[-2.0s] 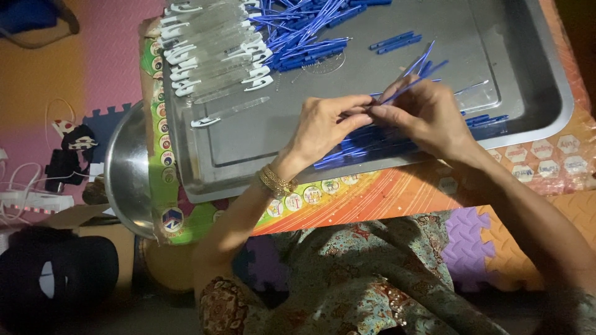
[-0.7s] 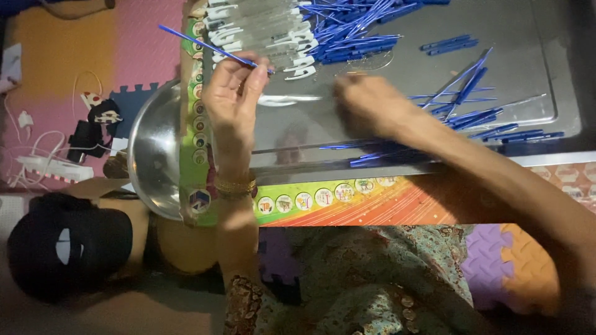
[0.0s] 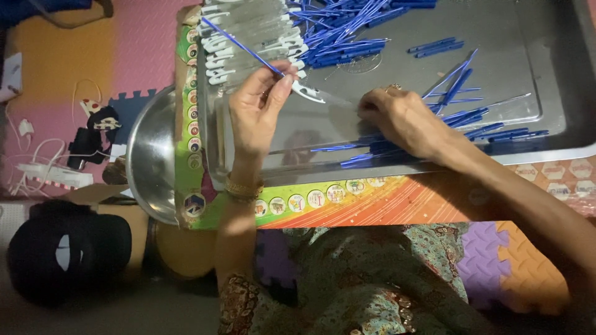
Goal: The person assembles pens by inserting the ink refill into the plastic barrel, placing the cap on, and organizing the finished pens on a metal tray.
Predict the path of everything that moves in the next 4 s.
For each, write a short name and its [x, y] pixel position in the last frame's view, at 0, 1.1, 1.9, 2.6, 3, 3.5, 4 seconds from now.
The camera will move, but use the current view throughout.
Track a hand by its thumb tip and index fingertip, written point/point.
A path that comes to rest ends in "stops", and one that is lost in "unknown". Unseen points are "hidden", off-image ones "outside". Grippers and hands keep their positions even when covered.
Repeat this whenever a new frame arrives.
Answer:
clear pen barrel with white clip: [328, 99] [330, 90] [361, 102] [364, 110] [364, 112] [367, 116] [370, 114]
thin blue ink refill: [244, 48] [330, 108] hidden hidden hidden hidden hidden
blue pen plunger: [440, 49] [436, 55] [399, 99] [421, 92] [420, 96] [414, 102] [409, 103]
left hand: [288, 81]/[288, 64] [317, 79]/[324, 51] [378, 111]/[380, 100] [372, 119]/[383, 95] [371, 121]/[382, 98] [375, 126]/[384, 103] [375, 125]/[384, 107]
right hand: [363, 112]/[361, 109] [454, 52]/[454, 46] [418, 94]/[414, 80] [439, 86]/[434, 76] [435, 90]/[433, 79] [417, 100]/[418, 93] [404, 107]/[420, 85]

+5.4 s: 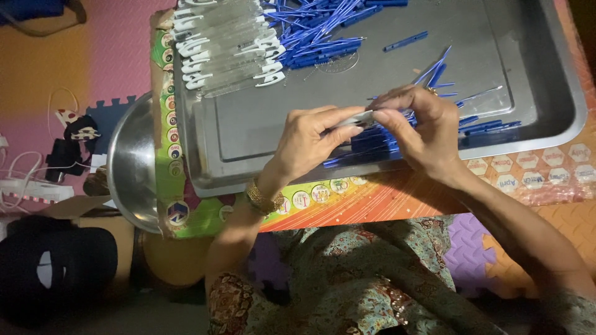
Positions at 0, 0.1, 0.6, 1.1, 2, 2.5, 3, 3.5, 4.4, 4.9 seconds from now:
clear pen barrel with white clip: [346, 122] [346, 122] [350, 117] [228, 94] hidden hidden hidden hidden hidden hidden
blue pen plunger: [374, 114] [374, 114] [372, 108] [235, 78] hidden hidden hidden hidden hidden hidden
thin blue ink refill: hidden hidden hidden hidden hidden [452, 82] [432, 93] [408, 109] stops
left hand: [357, 129]/[366, 108] [356, 131]/[365, 112] [349, 124]/[362, 111] [231, 107]/[244, 99] [154, 102]/[148, 87] [354, 120]/[358, 115] [343, 109]/[355, 100] [351, 109]/[361, 100] [344, 108]/[355, 102] [348, 115]/[361, 107]
right hand: [374, 113]/[377, 108] [374, 114]/[375, 109] [376, 114]/[368, 101] [441, 74]/[434, 53] [408, 97]/[395, 83] [410, 83]/[389, 74] [396, 105]/[384, 100] [371, 111]/[368, 106] [393, 118]/[380, 105] [392, 114]/[373, 106]

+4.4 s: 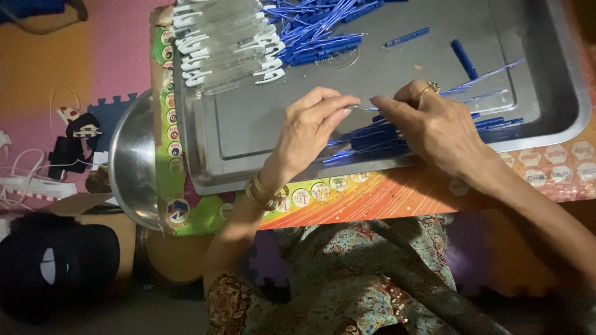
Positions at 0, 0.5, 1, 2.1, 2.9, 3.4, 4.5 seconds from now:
clear pen barrel with white clip: [244, 83] [244, 83] [244, 83] [244, 83] [244, 83] [243, 83] [337, 111]
thin blue ink refill: [410, 109] [410, 111] [414, 108] [461, 76] [458, 75] [450, 77] [398, 92]
blue pen plunger: hidden hidden hidden [346, 52] [348, 67] stops
left hand: [345, 108]/[357, 102] [350, 115]/[363, 107] [353, 121]/[361, 114] [333, 58]/[336, 49] [261, 71]/[259, 63] [264, 89]/[264, 75] [340, 119]/[351, 98]
right hand: [396, 117]/[382, 104] [395, 113]/[375, 106] [383, 153]/[375, 148] [438, 77]/[421, 86] [435, 75]/[416, 86] [431, 78]/[415, 84] [368, 101]/[364, 103]

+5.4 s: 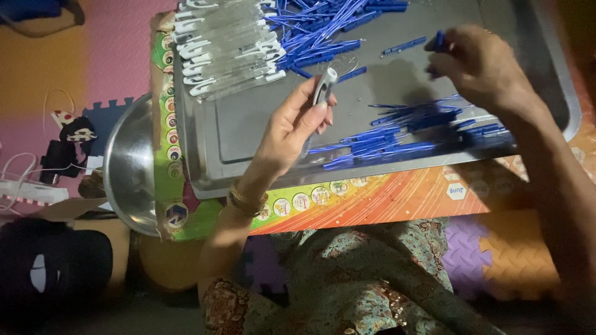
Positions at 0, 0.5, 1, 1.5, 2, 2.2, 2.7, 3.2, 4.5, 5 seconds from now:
clear pen barrel with white clip: [319, 98] [337, 123] [339, 124] [340, 129] [339, 122] [340, 122] [118, 122] hidden hidden hidden
blue pen plunger: [438, 47] [396, 79] [388, 93] [388, 106] [382, 102] [368, 109] [106, 103] hidden hidden hidden
thin blue ink refill: hidden hidden hidden hidden hidden hidden hidden hidden [442, 97] [458, 75]
left hand: [322, 110]/[332, 81] [345, 132]/[355, 104] [345, 134]/[355, 102] [343, 137]/[350, 111] [344, 136]/[350, 109] [345, 134]/[349, 106] [106, 154]/[139, 122] [135, 185]/[141, 181] [144, 112]/[137, 97] [341, 71]/[355, 58]
right hand: [434, 57]/[431, 59] [400, 74]/[414, 61] [394, 93]/[387, 73] [384, 109]/[386, 99] [387, 109]/[393, 86] [367, 127]/[370, 102] [441, 73]/[445, 51] [441, 44]/[439, 31] [399, 129]/[390, 104] [458, 30]/[446, 34]

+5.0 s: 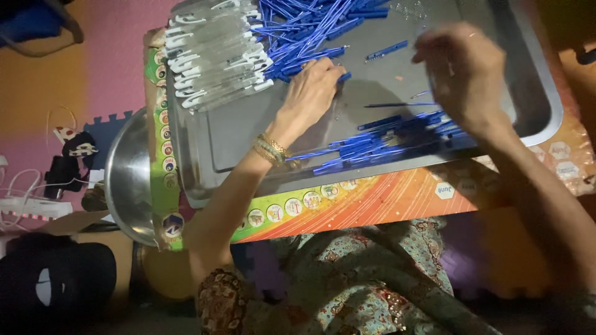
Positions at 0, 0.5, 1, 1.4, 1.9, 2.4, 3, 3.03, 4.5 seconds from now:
clear pen barrel with white clip: [235, 97] [235, 97] [235, 97] [235, 97] [235, 97] [233, 101] [321, 106] [323, 106] [293, 88]
thin blue ink refill: [440, 83] [458, 54] [469, 39] [455, 46] [429, 70] [413, 75] [411, 81] [413, 81] hidden
left hand: [329, 82]/[341, 68] [361, 75]/[377, 54] [378, 71]/[386, 59] [386, 84]/[393, 66] [358, 93]/[354, 65] [253, 105]/[247, 99] [318, 113]/[327, 98] [319, 112]/[328, 98] [299, 85]/[304, 54]
right hand: [434, 41]/[421, 45] [426, 54]/[425, 37] [429, 51]/[433, 45] [410, 66]/[415, 61] [391, 82]/[389, 85] [383, 94]/[380, 93] [367, 95]/[367, 86] [367, 95]/[367, 86] [339, 68]/[337, 60]

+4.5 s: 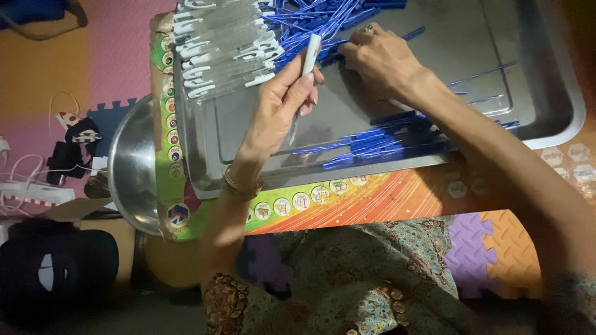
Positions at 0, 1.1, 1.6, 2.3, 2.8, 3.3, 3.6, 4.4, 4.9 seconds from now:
clear pen barrel with white clip: [304, 82] [304, 95] [314, 98] [325, 110] [329, 114] [333, 117] [334, 116] [51, 170] hidden
blue pen plunger: [339, 50] [352, 94] [371, 81] [381, 80] [379, 86] [378, 92] [375, 90] [12, 137] hidden
thin blue ink refill: hidden hidden hidden hidden hidden hidden hidden [414, 97] [428, 98]
left hand: [310, 79]/[316, 46] [332, 102]/[333, 94] [336, 107]/[342, 86] [343, 116]/[352, 82] [342, 121]/[351, 89] [348, 126]/[357, 95] [351, 126]/[360, 95] [60, 159]/[63, 150] [125, 168]/[103, 155]
right hand: [350, 61]/[348, 52] [355, 100]/[351, 88] [386, 77]/[381, 65] [390, 76]/[389, 62] [382, 83]/[384, 69] [370, 95]/[382, 92] [376, 93]/[381, 79] [433, 83]/[429, 73] [425, 97]/[415, 93]

